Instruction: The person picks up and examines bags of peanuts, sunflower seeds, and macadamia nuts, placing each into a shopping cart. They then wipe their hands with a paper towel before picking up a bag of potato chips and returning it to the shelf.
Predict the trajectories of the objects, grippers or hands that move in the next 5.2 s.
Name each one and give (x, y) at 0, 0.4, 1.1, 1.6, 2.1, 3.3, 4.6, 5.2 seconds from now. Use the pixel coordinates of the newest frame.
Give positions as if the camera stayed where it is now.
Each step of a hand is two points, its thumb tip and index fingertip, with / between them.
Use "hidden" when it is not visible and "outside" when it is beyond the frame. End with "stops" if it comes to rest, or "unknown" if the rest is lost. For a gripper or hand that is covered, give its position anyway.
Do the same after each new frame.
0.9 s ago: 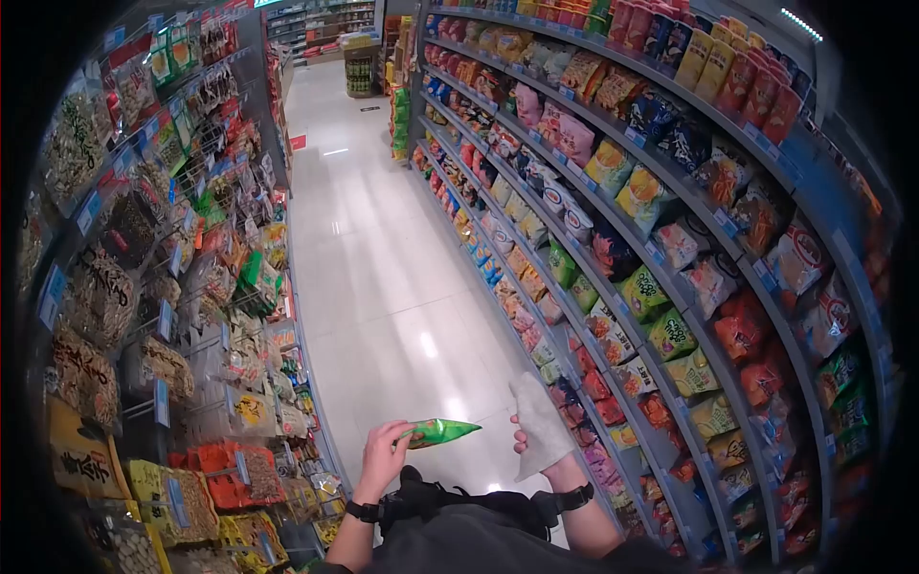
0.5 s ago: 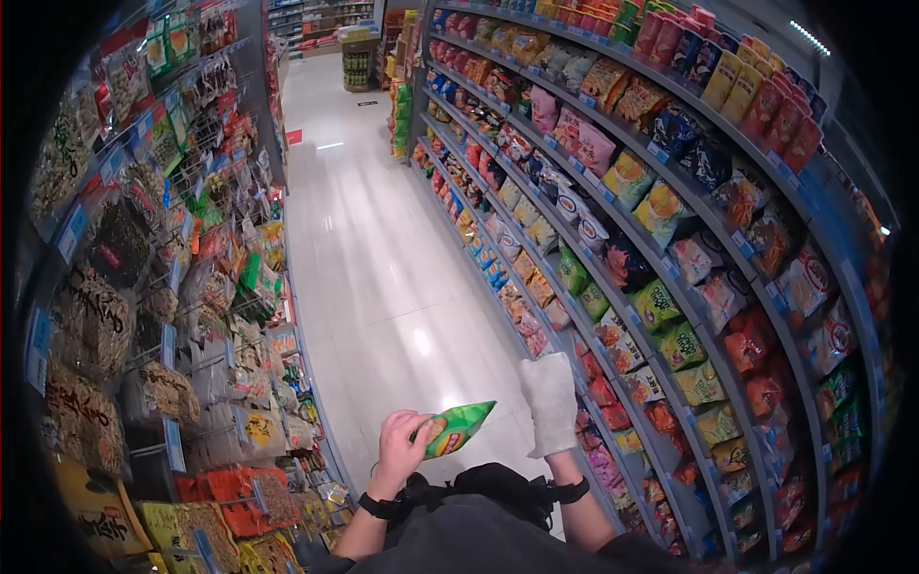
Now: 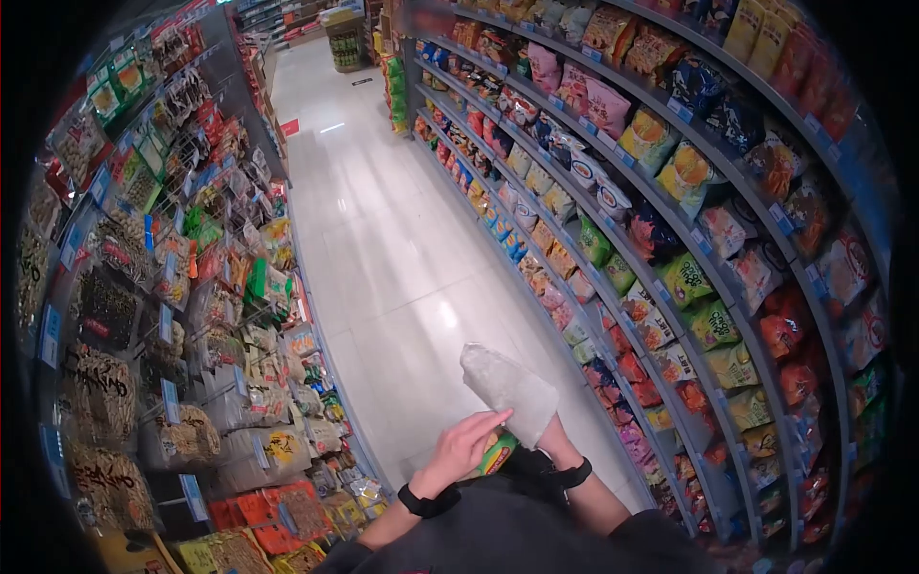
green bag of potato chips: (495, 453) (507, 389) (412, 307) (395, 317) (429, 357) (556, 482) (364, 298) (310, 187)
white paper towel: (510, 390) (526, 333) (451, 286) (448, 302) (476, 354) hidden (366, 346) (378, 199)
left hand: (492, 430)/(506, 409) (502, 359)/(508, 332) (413, 295)/(433, 295) (408, 298)/(424, 299) (441, 342)/(469, 339) (532, 488)/(546, 455) (353, 295)/(358, 264) (307, 189)/(312, 195)
right hand: (509, 408)/(512, 382) (526, 341)/(524, 319) (468, 270)/(455, 274) (443, 309)/(451, 295) (478, 353)/(486, 345) (555, 490)/(551, 475) (385, 297)/(377, 305) (382, 192)/(385, 190)

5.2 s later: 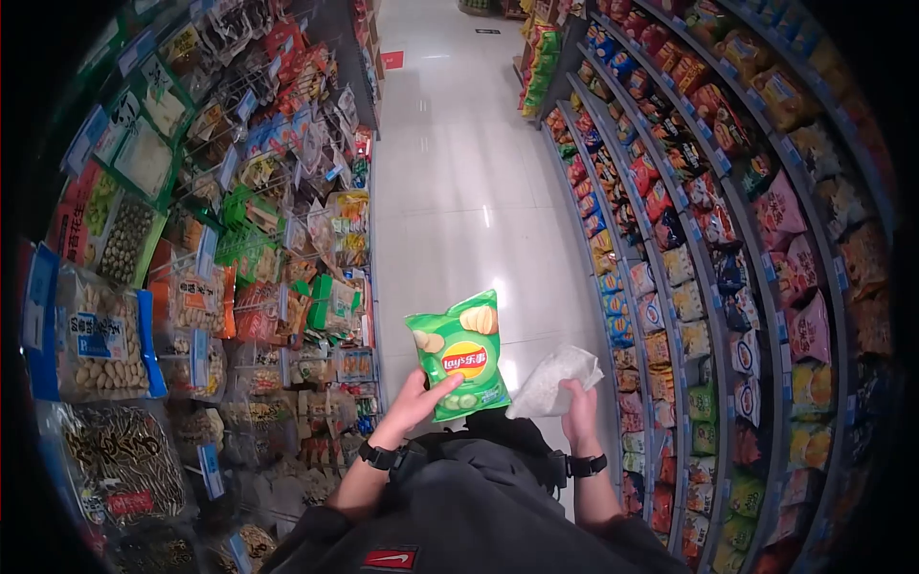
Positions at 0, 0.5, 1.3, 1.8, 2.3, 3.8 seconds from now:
green bag of potato chips: (459, 356) (448, 181) (454, 71) (490, 46) (538, 83) (567, 150)
white paper towel: (553, 383) (546, 204) (545, 208) (518, 41) (545, 87) (564, 156)
left hand: (459, 377)/(459, 365) (429, 177)/(436, 182) (437, 60)/(447, 73) (484, 44)/(481, 44) (504, 75)/(505, 78) (480, 122)/(478, 125)
right hand: (565, 382)/(565, 367) (557, 197)/(547, 186) (557, 196)/(558, 206) (509, 35)/(516, 43) (541, 82)/(548, 89) (566, 148)/(573, 153)

